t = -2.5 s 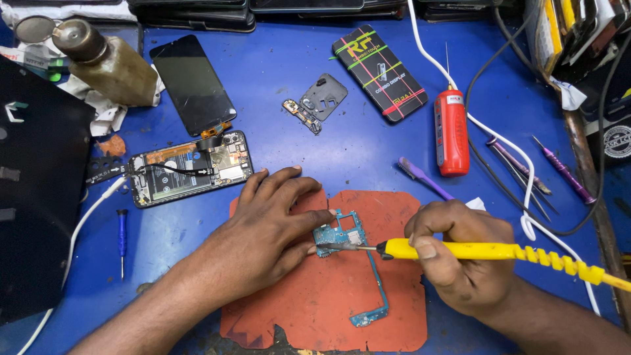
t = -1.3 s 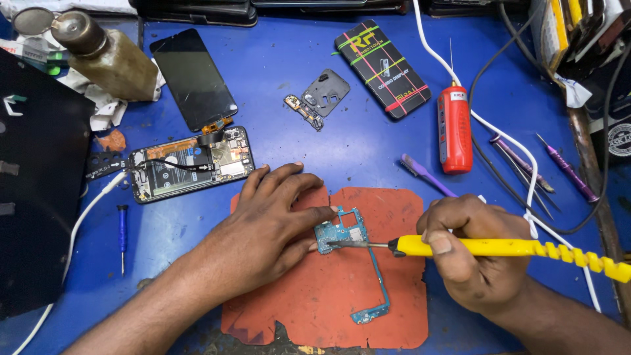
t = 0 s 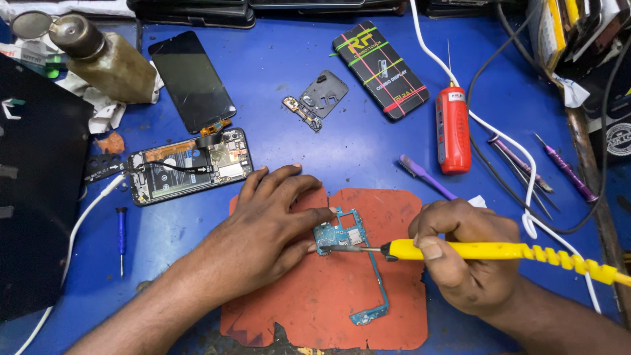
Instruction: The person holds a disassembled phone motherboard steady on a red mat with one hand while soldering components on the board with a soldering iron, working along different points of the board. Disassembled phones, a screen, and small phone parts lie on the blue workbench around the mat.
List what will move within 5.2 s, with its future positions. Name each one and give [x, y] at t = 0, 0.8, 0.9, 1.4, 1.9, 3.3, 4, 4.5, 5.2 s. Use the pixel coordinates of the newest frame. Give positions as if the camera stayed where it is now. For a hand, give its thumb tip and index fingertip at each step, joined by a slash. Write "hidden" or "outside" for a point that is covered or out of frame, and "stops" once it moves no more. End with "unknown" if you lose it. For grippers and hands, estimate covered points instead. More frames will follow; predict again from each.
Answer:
yellow soldering iron: [460, 250] [458, 249] [459, 250] [462, 247] [465, 246] [473, 246] [473, 247] [471, 247] [465, 249]
right hand: [426, 238]/[428, 240] [424, 237]/[426, 237] [424, 236]/[426, 236] [425, 233]/[426, 233] [431, 230]/[433, 232] [440, 227]/[440, 233] [439, 230]/[439, 235] [436, 231]/[439, 237] [429, 233]/[432, 237]

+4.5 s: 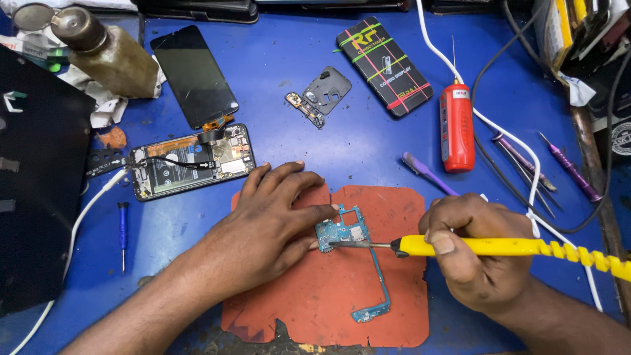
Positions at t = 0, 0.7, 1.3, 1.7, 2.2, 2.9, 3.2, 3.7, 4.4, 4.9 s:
yellow soldering iron: [473, 246] [467, 248] [460, 249] [461, 249] [468, 247] [473, 245] [471, 244] [462, 246] stops
right hand: [438, 229]/[440, 235] [431, 232]/[434, 235] [428, 235]/[429, 236] [428, 232]/[429, 234] [435, 229]/[437, 232] [441, 226]/[441, 231] [439, 226]/[440, 229] [430, 229]/[432, 230] [425, 235]/[426, 235] [429, 234]/[430, 234]

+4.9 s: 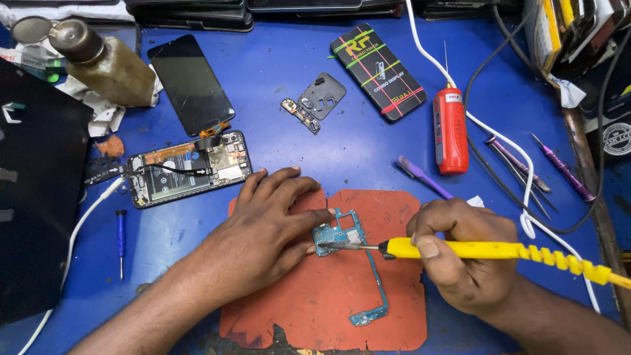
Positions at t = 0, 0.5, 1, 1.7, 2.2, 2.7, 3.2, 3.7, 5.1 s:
yellow soldering iron: [457, 249] [469, 246] [470, 248] [468, 249] [463, 249] [460, 249] [455, 249] [453, 250] [461, 250]

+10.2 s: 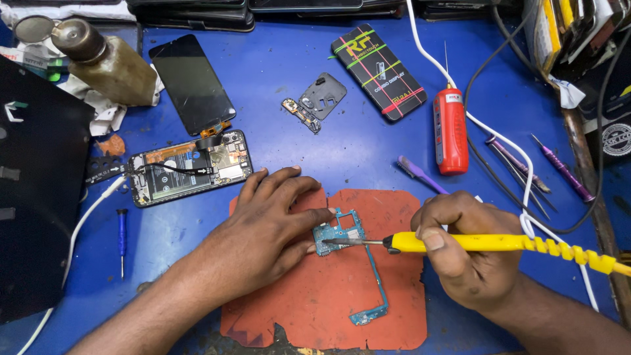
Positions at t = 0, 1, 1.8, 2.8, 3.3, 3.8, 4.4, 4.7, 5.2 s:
yellow soldering iron: [462, 243] [466, 243] [471, 243] [465, 251] [461, 253] [460, 253] [458, 253] [455, 252] [452, 253]
right hand: [429, 228]/[430, 231] [433, 227]/[433, 231] [438, 226]/[438, 231] [432, 235]/[434, 239] [429, 238]/[430, 239] [427, 238]/[429, 240] [422, 240]/[425, 241] stops

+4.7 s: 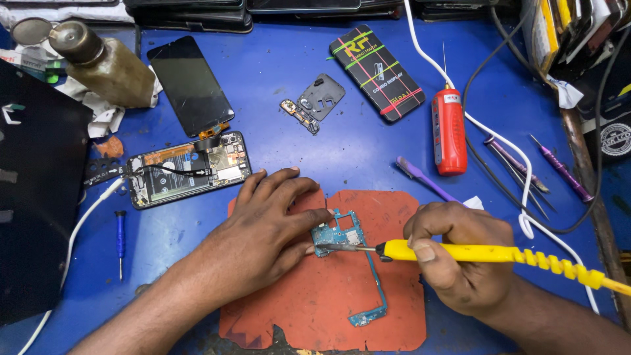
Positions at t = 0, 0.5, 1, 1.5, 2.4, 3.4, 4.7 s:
yellow soldering iron: [454, 252] [451, 253] [458, 251] [462, 249] stops
right hand: [420, 241]/[421, 239] [418, 242]/[420, 240] [424, 236]/[427, 235] [430, 233]/[432, 233] [431, 233]/[433, 234] [433, 236]/[435, 238] [430, 236]/[431, 240]

